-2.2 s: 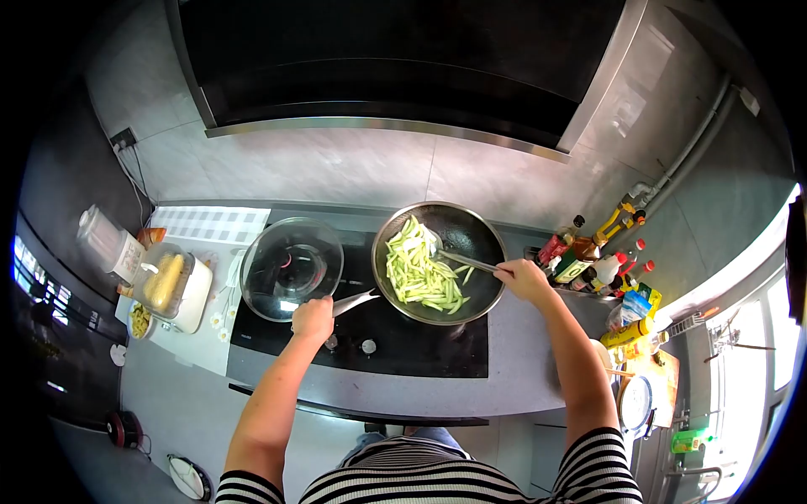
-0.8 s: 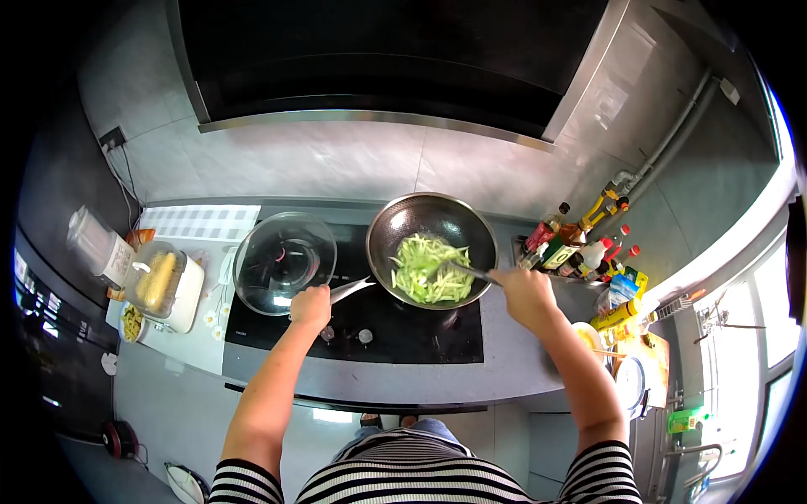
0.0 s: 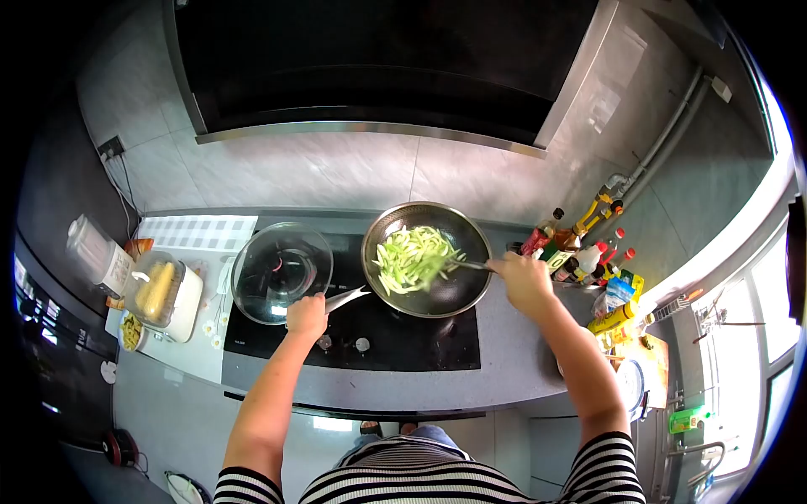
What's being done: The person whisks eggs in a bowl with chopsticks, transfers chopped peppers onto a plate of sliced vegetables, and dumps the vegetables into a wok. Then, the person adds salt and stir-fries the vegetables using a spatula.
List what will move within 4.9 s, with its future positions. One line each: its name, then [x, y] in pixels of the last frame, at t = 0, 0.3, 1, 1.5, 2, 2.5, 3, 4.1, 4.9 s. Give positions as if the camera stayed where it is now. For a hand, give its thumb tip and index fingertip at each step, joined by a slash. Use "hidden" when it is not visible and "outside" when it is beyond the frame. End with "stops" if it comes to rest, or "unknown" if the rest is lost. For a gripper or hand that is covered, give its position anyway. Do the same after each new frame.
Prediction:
metal spatula: [472, 265] [495, 270] [475, 255] [447, 257] [462, 270] [469, 278] [463, 290] [471, 312] [471, 312]
sliced green vegetables: [414, 260] [413, 257] [412, 272] [415, 283] [421, 273] stops
left hand: [324, 313]/[319, 305] [326, 312]/[321, 301] [321, 310]/[319, 304] [321, 310]/[320, 304] [328, 318]/[323, 310] [326, 319]/[323, 292] [373, 344]/[379, 318] [593, 364]/[601, 347] [615, 317]/[615, 298]
right hand: [514, 280]/[492, 264] [514, 275]/[516, 273] [498, 261]/[499, 261] [485, 261]/[466, 253] [501, 295]/[482, 273] [510, 315]/[491, 288] [488, 335]/[479, 308] [603, 368]/[611, 350] [632, 290]/[630, 291]

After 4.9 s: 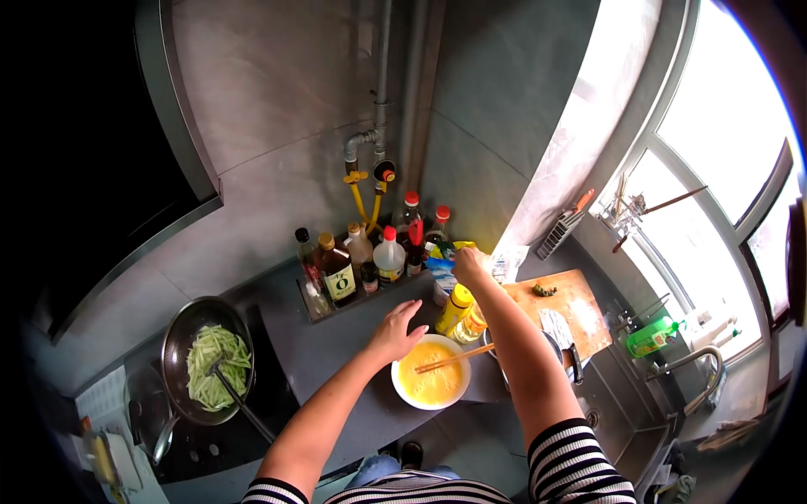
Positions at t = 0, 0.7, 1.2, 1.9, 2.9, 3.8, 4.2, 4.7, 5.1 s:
metal spatula: [240, 403] [240, 403] [240, 403] [196, 409] [205, 434] stops
blue salt bag: [444, 263] [408, 278] [332, 341] [261, 360] [232, 371] [240, 367] stops
left hand: [425, 329]/[418, 300] [400, 288]/[400, 279] [312, 375]/[291, 360] [198, 449]/[210, 453] [193, 461]/[207, 474] stops
right hand: [457, 264]/[459, 264] [434, 262]/[431, 252] [348, 368]/[339, 363] [270, 394]/[272, 385] [239, 392]/[230, 378] [248, 388]/[243, 375] [249, 391]/[244, 379] [245, 393]/[239, 381] [249, 393]/[245, 383]

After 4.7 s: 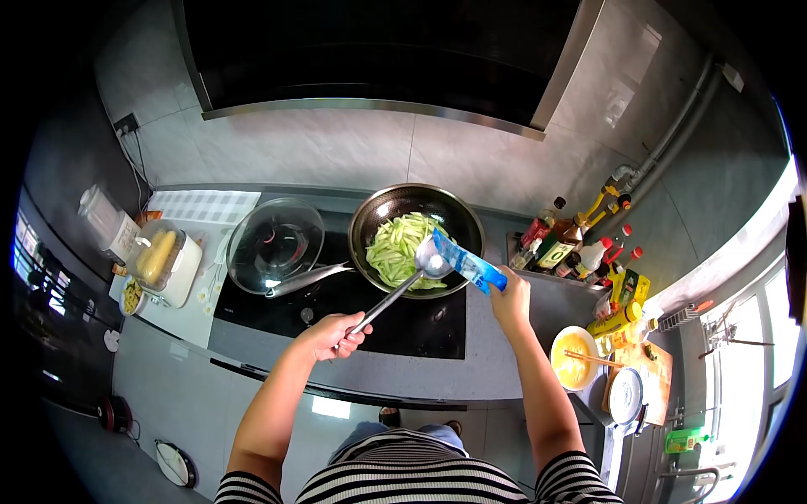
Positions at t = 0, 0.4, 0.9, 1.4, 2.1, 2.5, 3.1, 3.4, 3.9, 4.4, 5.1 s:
metal spatula: [391, 297] [390, 297] [388, 298] [380, 286] [387, 284] [387, 284] [387, 284] [387, 284] [387, 284] [413, 288] [448, 252]
blue salt bag: [470, 263] [471, 266] [473, 263] [496, 254] [503, 265] [508, 291] [631, 277] [620, 294] stops
right hand: [493, 284]/[495, 271] [493, 286]/[496, 276] [494, 285]/[497, 277] [504, 278]/[499, 275] [509, 290]/[504, 284] [525, 324]/[526, 311] [649, 281]/[647, 287] [647, 291]/[647, 290] [538, 278]/[533, 267] [391, 318]/[424, 280] [465, 280]/[463, 259]

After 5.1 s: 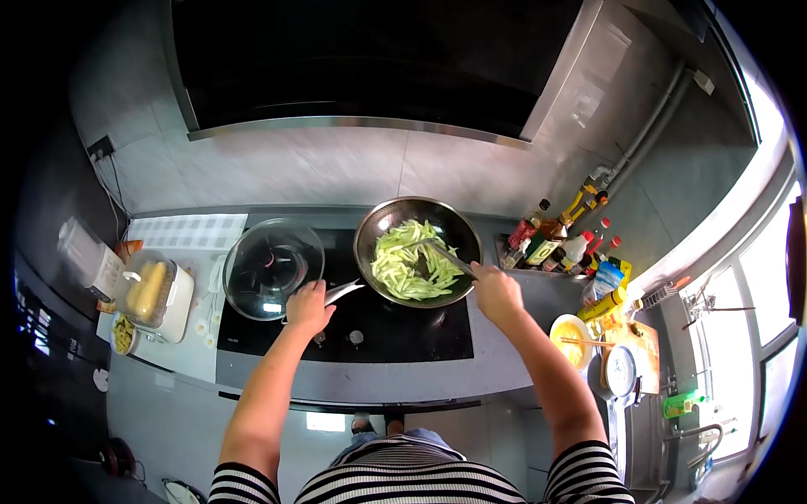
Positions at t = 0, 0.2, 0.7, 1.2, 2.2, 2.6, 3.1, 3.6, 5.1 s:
metal spatula: [455, 261] [465, 290] [468, 259] [451, 254] [480, 270] [473, 249] [428, 235] [439, 256] [479, 253]
sliced green vegetables: [415, 261] [414, 258] [409, 256] [399, 251] [407, 252] [401, 254] [398, 262] [419, 267] [401, 261]
left hand: [332, 308]/[322, 281] [330, 308]/[322, 291] [330, 306]/[324, 295] [326, 308]/[324, 290] [322, 305]/[320, 298] stops
right hand: [479, 286]/[475, 267] [497, 303]/[492, 293] [506, 269]/[493, 260] [470, 272]/[479, 268] [499, 272]/[517, 281] [502, 260]/[505, 261] [459, 243]/[452, 230] [486, 277]/[464, 260] [512, 263]/[514, 257]

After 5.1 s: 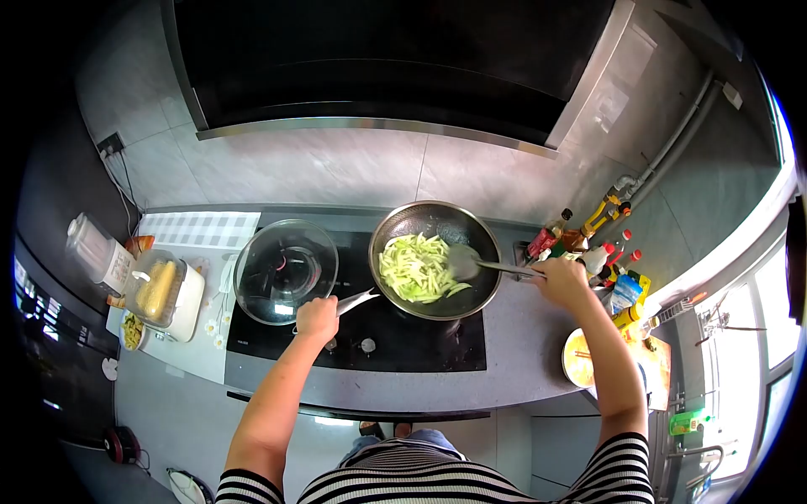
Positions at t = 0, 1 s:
metal spatula: [498, 266] [475, 269]
right hand: [533, 280]/[535, 273] [501, 282]/[502, 283]

